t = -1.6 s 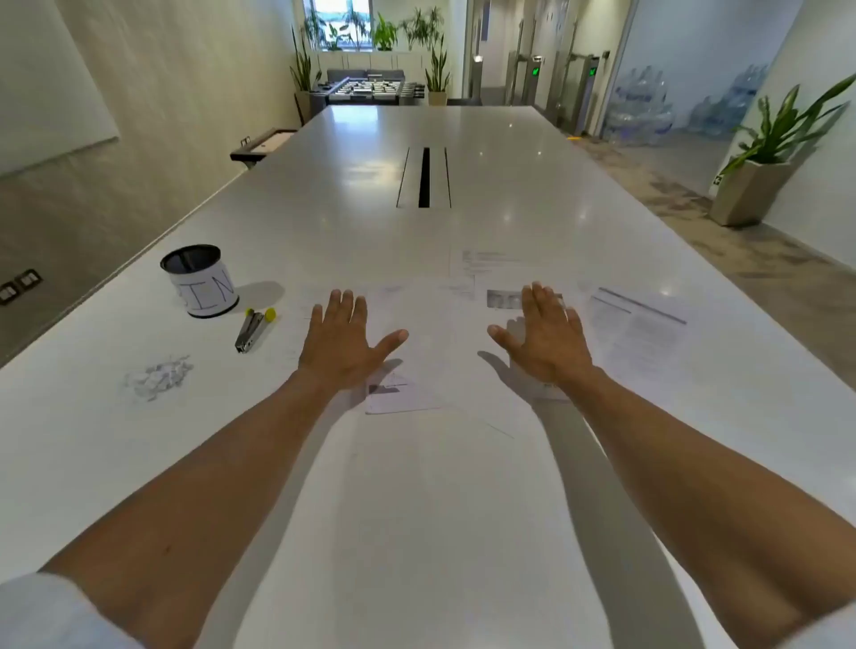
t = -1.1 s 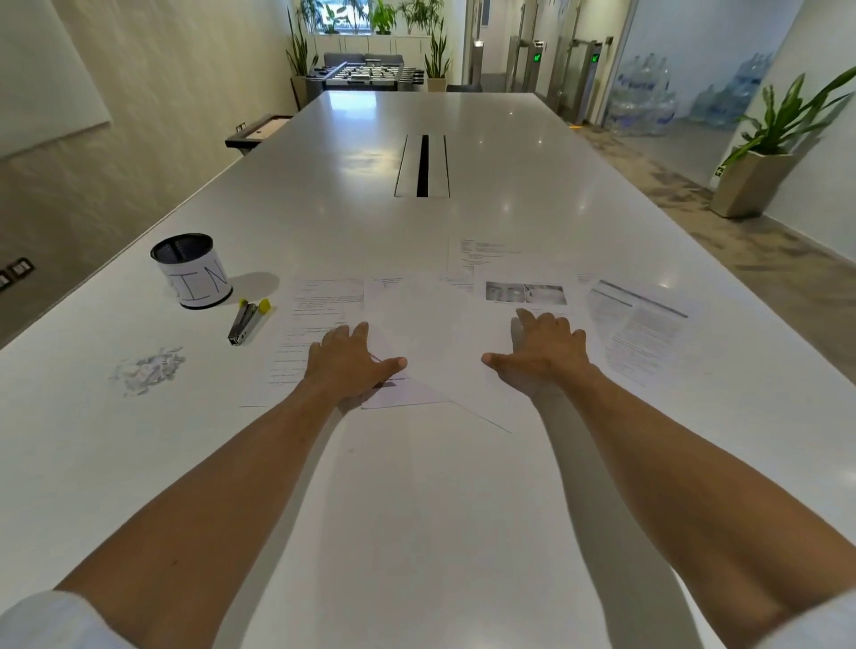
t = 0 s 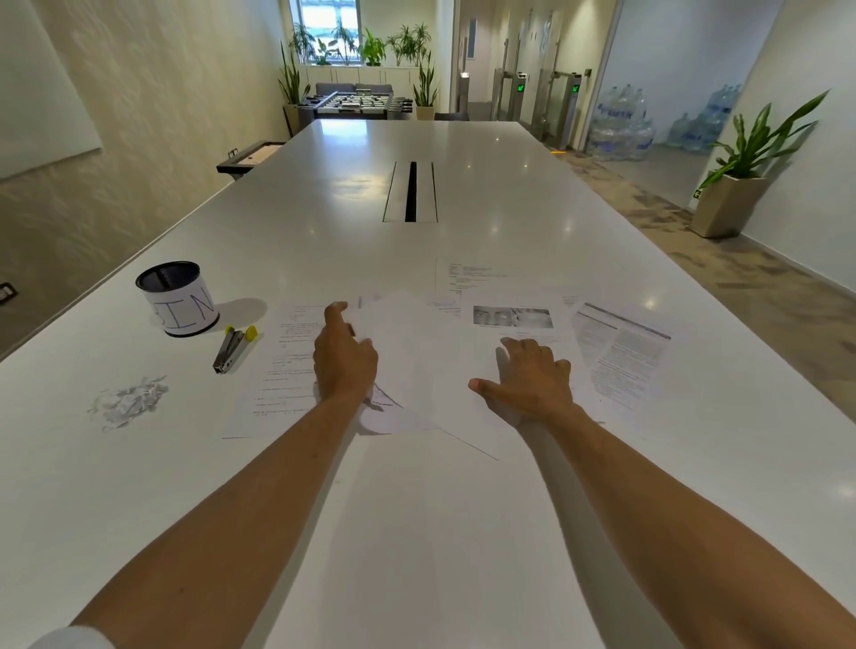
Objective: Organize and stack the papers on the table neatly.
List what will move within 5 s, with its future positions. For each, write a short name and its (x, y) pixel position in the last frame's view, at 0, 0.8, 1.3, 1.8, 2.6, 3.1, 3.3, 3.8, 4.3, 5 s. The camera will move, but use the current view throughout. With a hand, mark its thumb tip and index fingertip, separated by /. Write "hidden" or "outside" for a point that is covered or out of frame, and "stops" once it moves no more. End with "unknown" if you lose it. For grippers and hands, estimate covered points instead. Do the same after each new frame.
text sheet with blank back: (428, 364) (478, 276) (530, 284) (495, 341) hidden hidden hidden hidden hidden hidden
sheet with chemistry diagrams: (388, 412) (388, 412) (412, 364) (394, 326) (453, 298) (459, 359) (465, 370) (488, 383) (492, 382) (554, 276)
worksheet with lines of equations: (288, 364) (288, 364) (288, 364) (288, 364) (288, 364) (288, 364) (288, 364) (331, 360) (377, 307) (506, 313)
left hand: (365, 341)/(345, 305) (394, 322)/(354, 319) (402, 378)/(349, 349) (369, 324)/(357, 313) (397, 306)/(397, 301) (414, 354)/(385, 331) (374, 342)/(348, 340) (335, 371)/(273, 346) (333, 313)/(301, 280) (414, 310)/(404, 316)
right hand: (469, 379)/(506, 337) (513, 290)/(512, 279) (559, 300)/(566, 288) (543, 332)/(547, 320) (500, 326)/(492, 321) (524, 303)/(493, 308) (513, 349)/(503, 344) (537, 368)/(535, 354) (537, 363)/(537, 346) (534, 318)/(521, 318)

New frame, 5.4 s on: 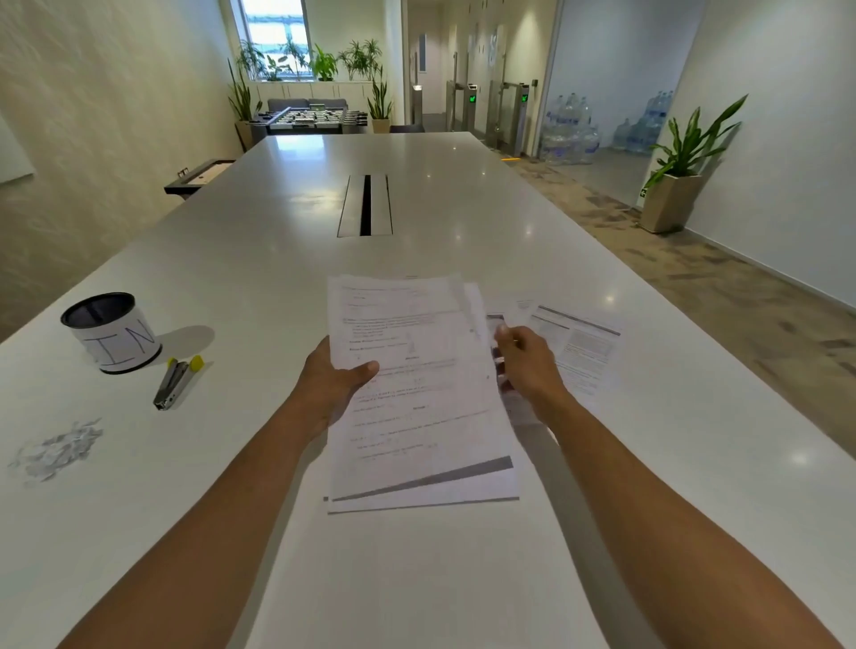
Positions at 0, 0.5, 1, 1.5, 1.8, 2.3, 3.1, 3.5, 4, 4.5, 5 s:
worksheet with lines of equations: (412, 385) (400, 394) (391, 386) (386, 389) (384, 392) (379, 387) (372, 391) (327, 452) hidden hidden hidden
two-column sheets with photo header: (568, 351) (568, 351) (505, 345) (509, 344) (501, 345) (480, 342) (520, 223) (374, 372) (390, 409) (382, 399) (385, 382)
printed sheets with table header: (435, 288) (435, 288) (435, 288) (435, 288) (435, 288) (435, 288) (435, 288) (435, 288) (435, 288) (435, 288) (467, 310)
left hand: (381, 369)/(369, 336) (364, 388)/(353, 350) (365, 385)/(353, 351) (365, 384)/(351, 351) (365, 384)/(349, 352) (365, 381)/(348, 351) (364, 383)/(344, 352) (335, 349)/(344, 353) (360, 389)/(352, 367) (349, 386)/(339, 359) (352, 381)/(345, 354)
right hand: (499, 325)/(492, 343) (513, 375)/(583, 351) (541, 375)/(623, 337) (559, 377)/(628, 346) (552, 365)/(623, 346) (544, 367)/(589, 354) (571, 287)/(584, 276) (481, 389)/(485, 365) (484, 358)/(489, 364) (510, 328)/(573, 332) (478, 328)/(538, 312)

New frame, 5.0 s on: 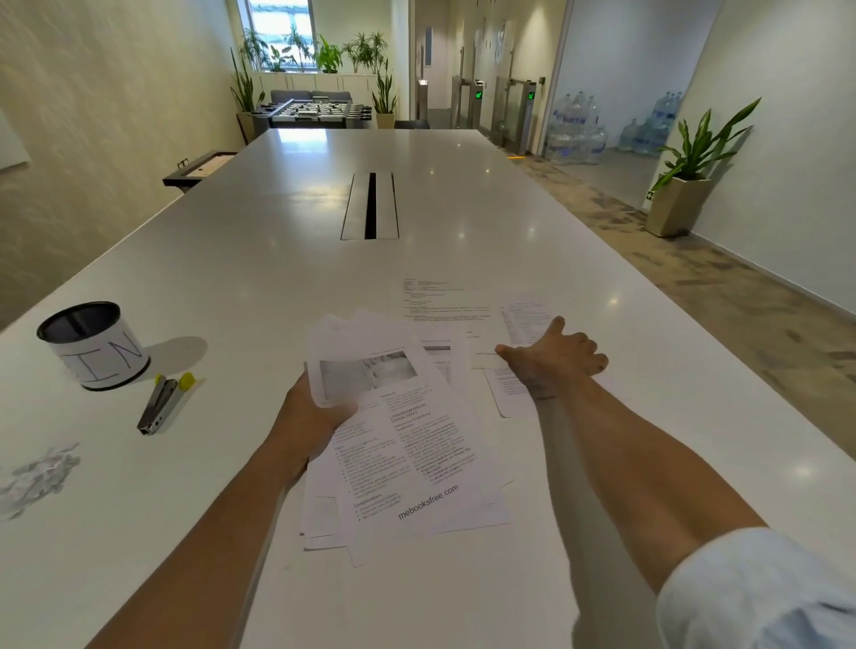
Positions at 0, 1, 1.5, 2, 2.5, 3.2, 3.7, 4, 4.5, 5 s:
two-column sheets with photo header: (401, 439) (397, 438) (403, 441) (394, 466) (380, 508) hidden hidden hidden hidden hidden
printed sheets with table header: (488, 337) (528, 365) (543, 302) (417, 341) (394, 412) (389, 401) (393, 263) (406, 331) (410, 320) (407, 329)
left hand: (356, 407)/(349, 377) (356, 411)/(346, 380) (358, 407)/(343, 382) (341, 379)/(340, 379) (356, 403)/(343, 380) (363, 413)/(351, 363) (363, 312)/(337, 264) (363, 297)/(317, 247) (363, 284)/(310, 239) (360, 279)/(250, 181)
right hand: (494, 349)/(557, 331) (546, 384)/(559, 362) (551, 312)/(563, 278) (484, 378)/(493, 338) (447, 371)/(466, 386) (461, 374)/(486, 366) (469, 284)/(473, 259) (468, 299)/(490, 251) (470, 297)/(499, 240) (468, 292)/(550, 207)

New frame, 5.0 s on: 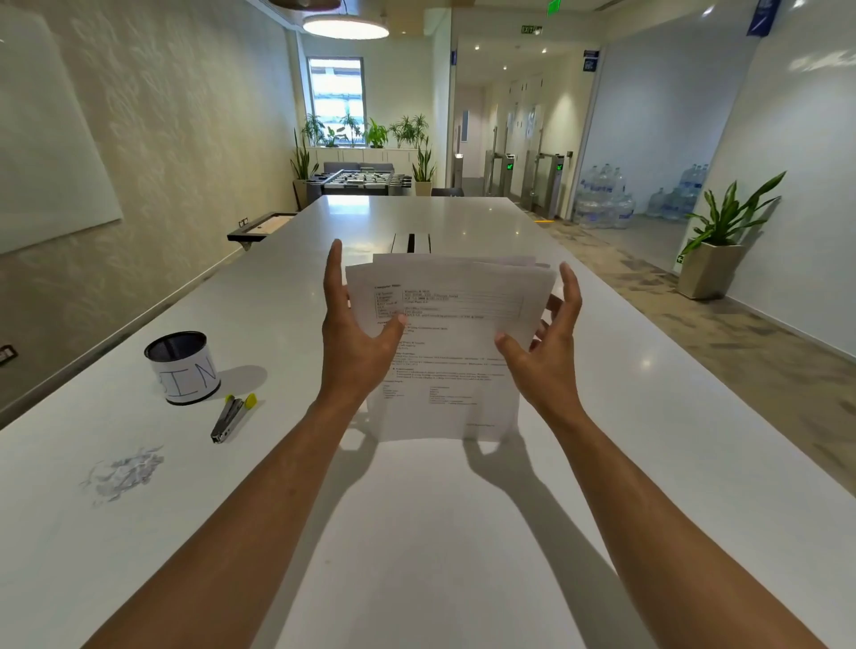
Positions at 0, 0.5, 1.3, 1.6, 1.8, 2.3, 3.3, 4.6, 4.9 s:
printed sheets with table header: (445, 348) (449, 345) (446, 344) (444, 345) (444, 331) (441, 340) (443, 317) (455, 358) (450, 381)
left hand: (408, 316)/(338, 243) (412, 306)/(381, 239) (405, 292)/(376, 239) (394, 328)/(384, 305) (391, 308)/(388, 296) (394, 365)/(383, 349) (440, 382)/(420, 355) (387, 344)/(379, 332) (379, 373)/(347, 340)
right hand: (493, 331)/(559, 266) (494, 310)/(537, 254) (494, 293)/(534, 242) (495, 336)/(502, 302) (500, 315)/(503, 292) (494, 373)/(499, 348) (480, 397)/(492, 365) (537, 369)/(536, 338) (522, 414)/(545, 365)

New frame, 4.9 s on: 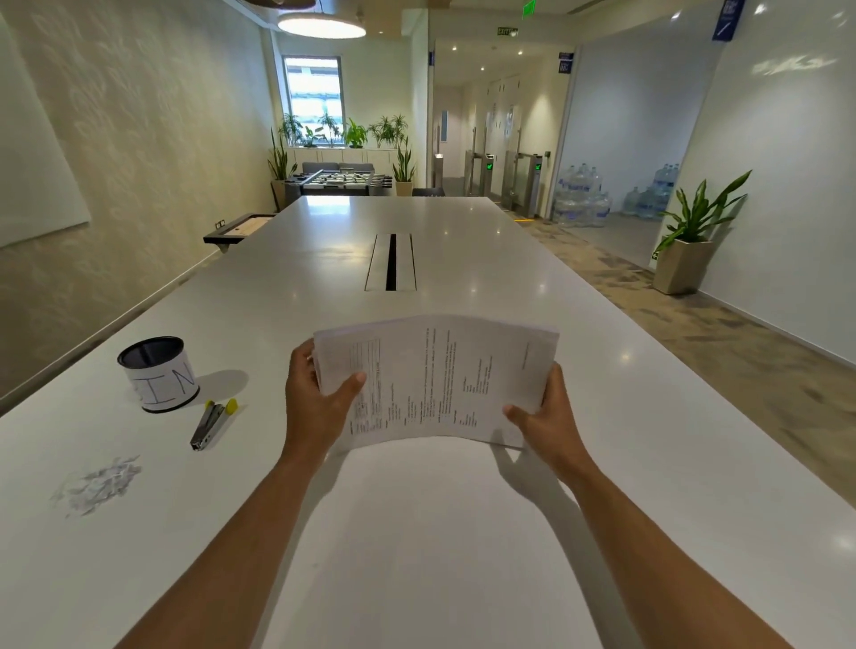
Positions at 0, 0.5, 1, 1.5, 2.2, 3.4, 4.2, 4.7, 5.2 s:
left hand: (363, 373)/(330, 341) (353, 346)/(351, 323) (339, 335)/(345, 318) (335, 332)/(328, 321) (350, 376)/(342, 365) (348, 391)/(346, 382) (345, 394)/(350, 385) (350, 378)/(346, 364) (346, 382)/(343, 371)
right hand: (506, 409)/(528, 360) (509, 362)/(527, 322) (516, 353)/(529, 316) (519, 348)/(524, 312) (519, 393)/(517, 372) (528, 436)/(521, 398) (522, 390)/(516, 365) (518, 381)/(513, 361) (512, 380)/(513, 360)

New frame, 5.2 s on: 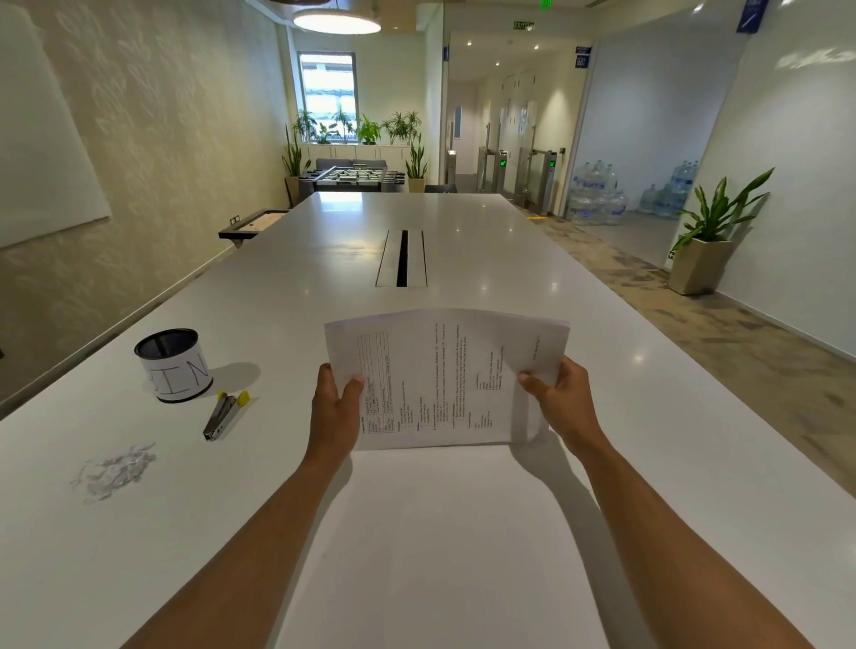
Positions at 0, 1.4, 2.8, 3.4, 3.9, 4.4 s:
printed sheets with table header: (445, 377) (415, 336) (430, 350) (429, 352) (430, 353) (417, 380)
left hand: (356, 376)/(353, 366) (367, 323)/(362, 313) (369, 348)/(372, 339) (357, 352)/(363, 354) (351, 350)/(361, 351) (342, 341)/(345, 372)
right hand: (522, 377)/(523, 358) (471, 404)/(505, 378) (486, 358)/(482, 344) (488, 359)/(486, 356) (489, 355)/(482, 353) (474, 366)/(466, 360)

